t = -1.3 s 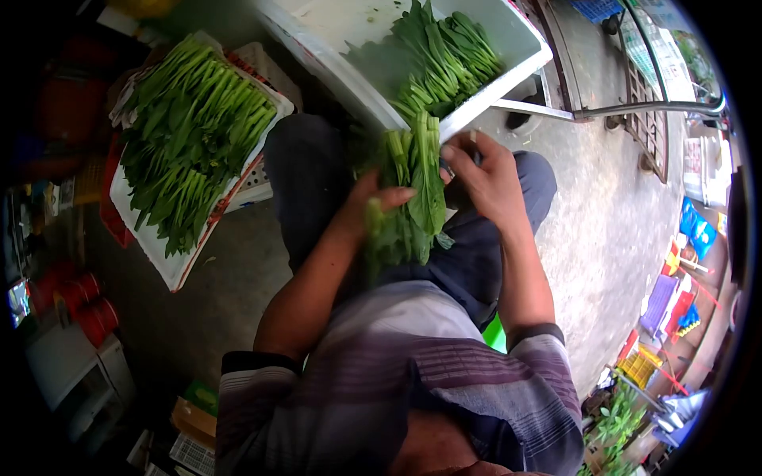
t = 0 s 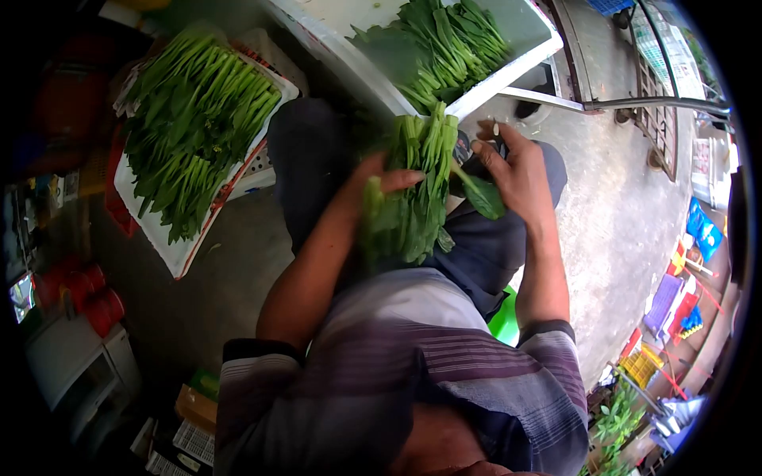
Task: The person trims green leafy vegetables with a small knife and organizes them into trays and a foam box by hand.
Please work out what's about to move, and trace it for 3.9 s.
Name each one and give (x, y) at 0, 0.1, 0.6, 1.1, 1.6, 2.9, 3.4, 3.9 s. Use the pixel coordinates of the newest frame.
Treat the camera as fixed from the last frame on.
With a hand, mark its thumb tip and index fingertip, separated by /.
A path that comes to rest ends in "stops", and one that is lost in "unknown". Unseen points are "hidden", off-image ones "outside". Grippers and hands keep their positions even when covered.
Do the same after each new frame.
small knife: (497, 134) (481, 145) (462, 169) (468, 172) (455, 170) (511, 183) hidden hidden
left hand: (418, 177)/(429, 147) (418, 175)/(429, 146) (405, 151)/(430, 144) (401, 167)/(421, 153) (405, 155)/(420, 147) (432, 210)/(442, 167) (438, 186)/(443, 152) (427, 192)/(427, 153)
right hand: (476, 147)/(483, 130) (456, 158)/(466, 142) (437, 167)/(451, 142) (436, 171)/(446, 156) (430, 177)/(437, 169) (513, 190)/(507, 171) (454, 211)/(454, 188) (463, 214)/(467, 202)

